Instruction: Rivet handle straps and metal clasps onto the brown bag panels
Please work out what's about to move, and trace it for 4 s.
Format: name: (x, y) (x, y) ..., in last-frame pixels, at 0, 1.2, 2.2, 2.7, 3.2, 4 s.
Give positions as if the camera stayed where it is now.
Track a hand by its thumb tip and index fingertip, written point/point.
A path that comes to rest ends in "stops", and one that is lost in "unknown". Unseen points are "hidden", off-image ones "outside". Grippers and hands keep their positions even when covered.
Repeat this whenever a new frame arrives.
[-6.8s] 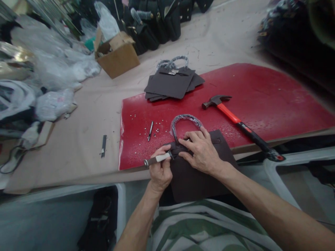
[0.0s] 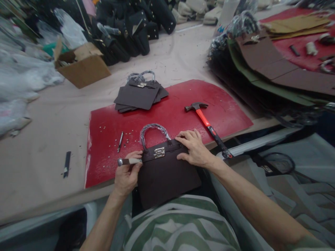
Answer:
metal snips with white wrapped grip: (130, 161) (161, 151) (168, 160) (167, 151) (169, 148) (176, 142)
left hand: (139, 162)/(140, 159) (172, 151)/(172, 147) (175, 152)/(176, 150) (174, 149)/(176, 146) (175, 148)/(178, 145) (178, 148)/(181, 146)
right hand: (177, 155)/(174, 139) (177, 157)/(176, 140) (178, 155)/(177, 138) (177, 157)/(177, 139) (178, 155)/(177, 139) (209, 124)/(212, 130)

